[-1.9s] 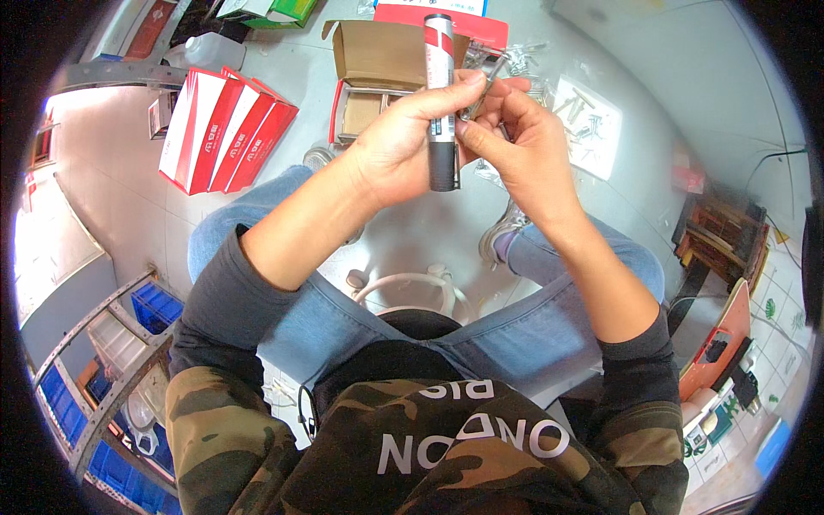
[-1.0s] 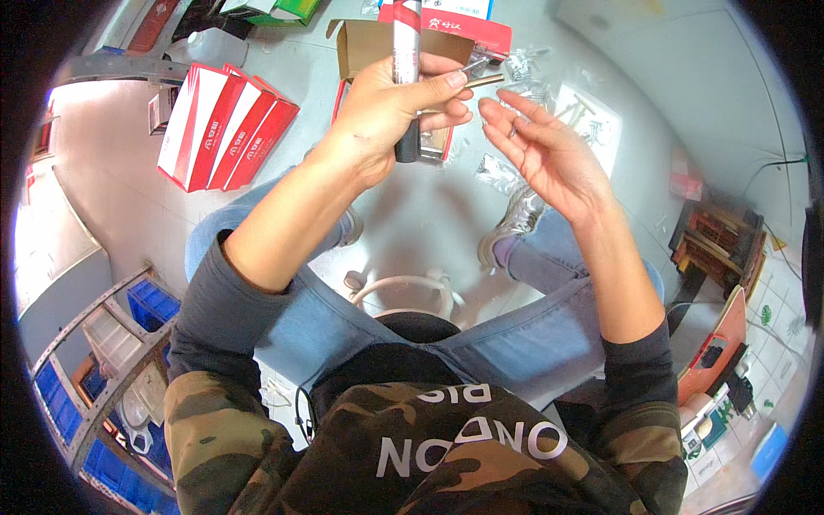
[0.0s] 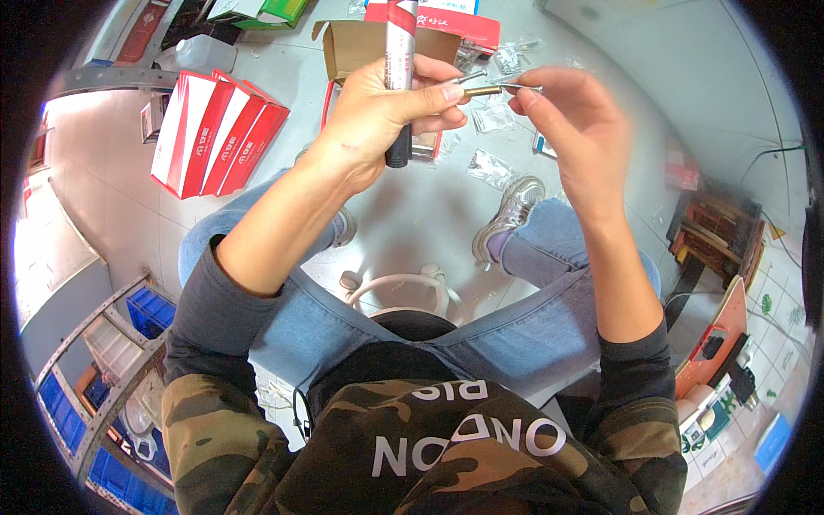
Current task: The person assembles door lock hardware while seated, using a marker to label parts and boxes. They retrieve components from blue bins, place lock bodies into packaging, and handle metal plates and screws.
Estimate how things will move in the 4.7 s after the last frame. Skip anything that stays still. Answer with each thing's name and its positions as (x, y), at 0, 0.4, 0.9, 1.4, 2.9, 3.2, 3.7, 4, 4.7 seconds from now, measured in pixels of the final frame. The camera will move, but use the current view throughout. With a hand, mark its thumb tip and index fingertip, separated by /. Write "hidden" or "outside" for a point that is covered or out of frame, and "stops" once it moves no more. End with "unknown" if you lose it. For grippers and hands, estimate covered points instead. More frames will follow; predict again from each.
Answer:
red and silver marker with black cap: (399, 77) (399, 78) (394, 72) (395, 55) (395, 66) (409, 63) (420, 62) (446, 75) (429, 82)
brass threaded sleeve: (482, 91) (483, 92) (475, 95) (479, 94) (473, 108) (480, 106) (487, 113) (497, 132) (483, 116)
long silver screw: (521, 88) (521, 93) (514, 97) (508, 99) (499, 116) (505, 113) (513, 122) (518, 143) hidden
silver screw with sleeve fitted: (469, 77) (470, 76) (466, 71) (457, 79) (451, 88) (462, 87) (467, 93) (482, 113) (484, 101)
left hand: (456, 88)/(452, 77) (458, 88)/(453, 76) (455, 86)/(448, 73) (458, 93)/(449, 71) (445, 98)/(441, 80) (458, 100)/(453, 85) (469, 103)/(460, 87) (478, 119)/(472, 106) (476, 105)/(474, 101)
right hand: (522, 100)/(521, 82) (522, 103)/(523, 87) (519, 104)/(515, 92) (507, 99)/(507, 106) (501, 114)/(500, 115) (507, 116)/(509, 113) (508, 119)/(516, 114) (504, 120)/(516, 111) (494, 102)/(493, 105)

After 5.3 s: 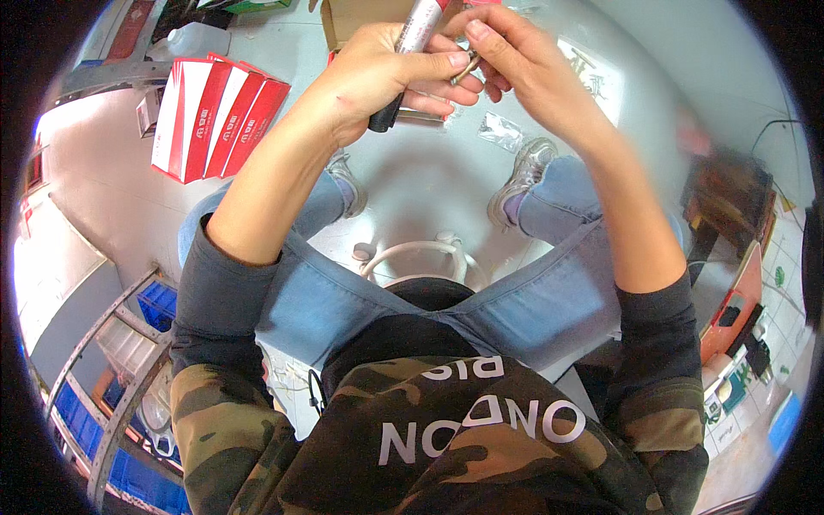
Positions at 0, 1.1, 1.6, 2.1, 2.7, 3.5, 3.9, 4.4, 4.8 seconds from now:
red and silver marker with black cap: (409, 45) (316, 48) (323, 41) (349, 31) (439, 13) (415, 4) outside (438, 75) (448, 151)
brass threaded sleeve: (463, 72) (332, 55) (336, 56) (398, 22) (491, 33) (554, 36) (593, 62) (513, 124) hidden
silver screw with sleeve fitted: (469, 55) (342, 60) (370, 38) (402, 16) (497, 27) (539, 25) (607, 47) hidden hidden
small clear bag with brass part: hidden (578, 33) (579, 40) outside (465, 91) (462, 70) (452, 60) (470, 107) (473, 160)
left hand: (467, 56)/(466, 61) (330, 53)/(337, 62) (333, 45)/(338, 64) (392, 30)/(400, 41) (479, 45)/(479, 43) (465, 44)/(464, 9) (444, 17)/(439, 10) (475, 101)/(469, 99) (475, 176)/(472, 178)
right hand: (462, 37)/(451, 39) (574, 46)/(572, 43) (577, 44)/(582, 43) outside (517, 40)/(516, 19) (582, 11)/(558, 12) (579, 11)/(567, 25) (486, 79)/(483, 112) (484, 156)/(492, 156)

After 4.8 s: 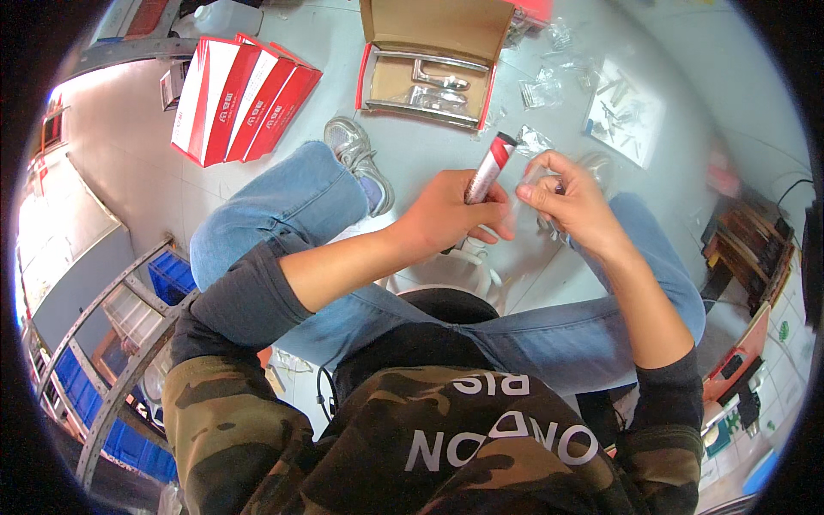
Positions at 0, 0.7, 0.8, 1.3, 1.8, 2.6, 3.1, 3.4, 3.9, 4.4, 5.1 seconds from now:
red and silver marker with black cap: (484, 176) (499, 169) (495, 165) (504, 166) (491, 159) (527, 120) (538, 73) (539, 58) (527, 107) (517, 100) (510, 150)
small clear bag with brass part: (510, 193) (510, 189) (508, 187) (516, 189) (526, 172) (527, 142) (551, 141) (559, 111) (533, 134) (552, 155) (527, 182)
left hand: (509, 208)/(505, 208) (509, 202)/(492, 195) (507, 205)/(491, 198) (515, 212)/(495, 198) (516, 200)/(510, 199) (505, 135)/(506, 114) (535, 123)/(532, 113) (543, 107)/(537, 93) (478, 100)/(522, 63) (520, 126)/(510, 106) (506, 170)/(509, 148)
right hand: (520, 187)/(528, 187) (507, 183)/(511, 184) (507, 186)/(509, 191) (517, 198)/(515, 202) (519, 181)/(523, 192) (527, 151)/(530, 174) (636, 60)/(612, 91) (632, 72)/(596, 63) (552, 118)/(549, 90) (555, 134)/(553, 128) (535, 178)/(532, 163)

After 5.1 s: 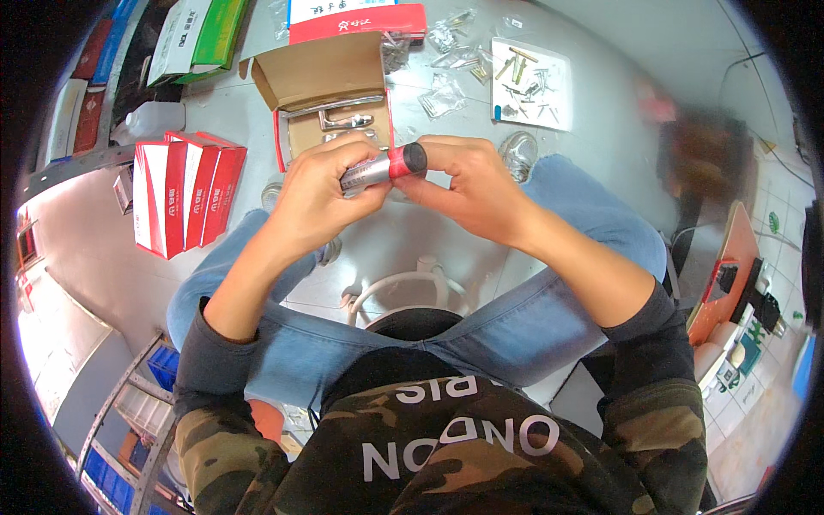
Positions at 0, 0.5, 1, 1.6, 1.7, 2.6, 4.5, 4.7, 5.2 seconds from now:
red and silver marker with black cap: (380, 169) (303, 131) (353, 191) (175, 150) (173, 150) (290, 200) hidden hidden hidden
small clear bag with brass part: (402, 191) (445, 121) (381, 197) (240, 178) (240, 178) hidden hidden hidden hidden
left hand: (382, 187)/(379, 167) (323, 157)/(314, 147) (343, 201)/(333, 192) (191, 149)/(195, 154) (185, 150)/(190, 153) (298, 213)/(290, 214) unknown
right hand: (405, 184)/(400, 171) (470, 97)/(467, 105) (390, 187)/(403, 183) (323, 103)/(334, 88) (351, 130)/(359, 116) (399, 200)/(400, 191) unknown

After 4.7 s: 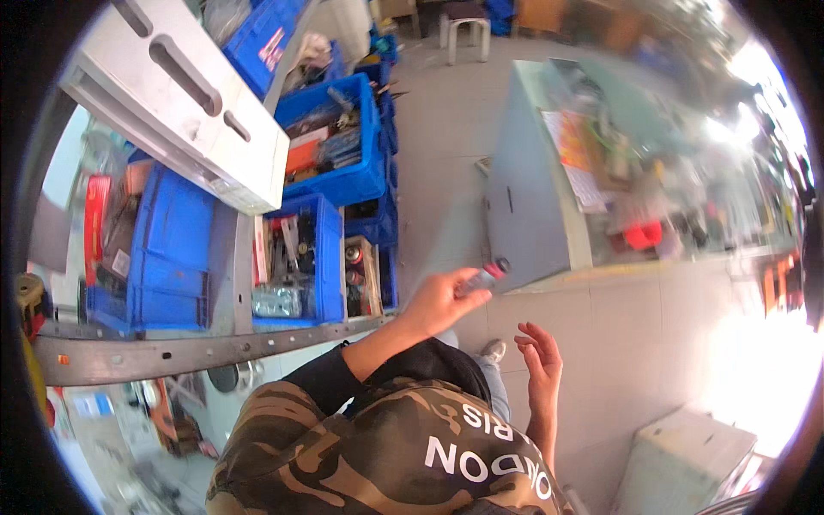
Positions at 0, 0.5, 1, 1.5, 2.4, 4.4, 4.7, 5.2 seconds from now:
red and silver marker with black cap: (480, 278) (372, 216) (343, 226) (360, 191) (367, 189) (351, 170) (322, 151) (348, 151)
stack of metal lock bodies: hidden (345, 112) (345, 112) (345, 112) (356, 143) (414, 59) (409, 57) (415, 61)
plastic-wrapped blue lock body: (340, 147) (340, 147) (326, 163) (334, 148) (334, 148) (356, 179) (342, 166) (361, 148)
left hand: (490, 293)/(493, 273) (380, 220)/(375, 215) (353, 219)/(347, 224) (370, 183)/(364, 184) (373, 182)/(365, 186) (356, 178)/(344, 177) (336, 147)/(328, 164) (358, 151)/(342, 158)
right hand: (529, 343)/(533, 319) (454, 148)/(448, 135) (344, 184)/(319, 153) (346, 161)/(313, 157) (372, 129)/(349, 151) (425, 43)/(406, 64) (420, 41)/(403, 62) (424, 46)/(411, 67)

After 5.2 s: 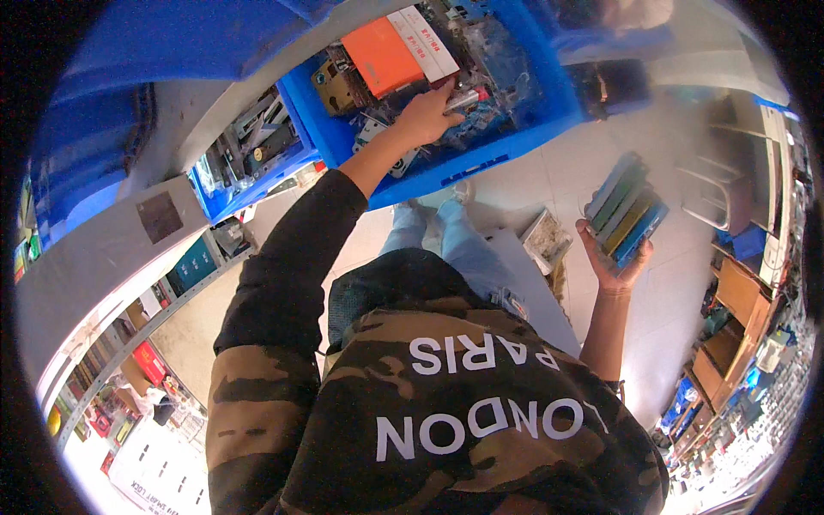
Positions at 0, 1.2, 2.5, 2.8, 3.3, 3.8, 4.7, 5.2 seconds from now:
red and silver marker with black cap: (463, 99) (444, 162) (321, 287) (343, 295) (369, 299) (364, 308) hidden hidden
stack of metal lock bodies: (624, 212) (517, 225) (354, 354) (373, 357) (403, 374) (403, 367) (399, 360) (413, 359)
plastic-wrapped blue lock body: (474, 118) (417, 124) stops
left hand: (463, 118)/(453, 91) (469, 233)/(466, 163) (337, 349)/(303, 287) (358, 359)/(328, 301) (385, 382)/(349, 304) (385, 385)/(350, 318) (396, 405)/(359, 329) (411, 396)/(377, 331)
right hand: (646, 241)/(621, 195) (521, 252)/(513, 211) unknown

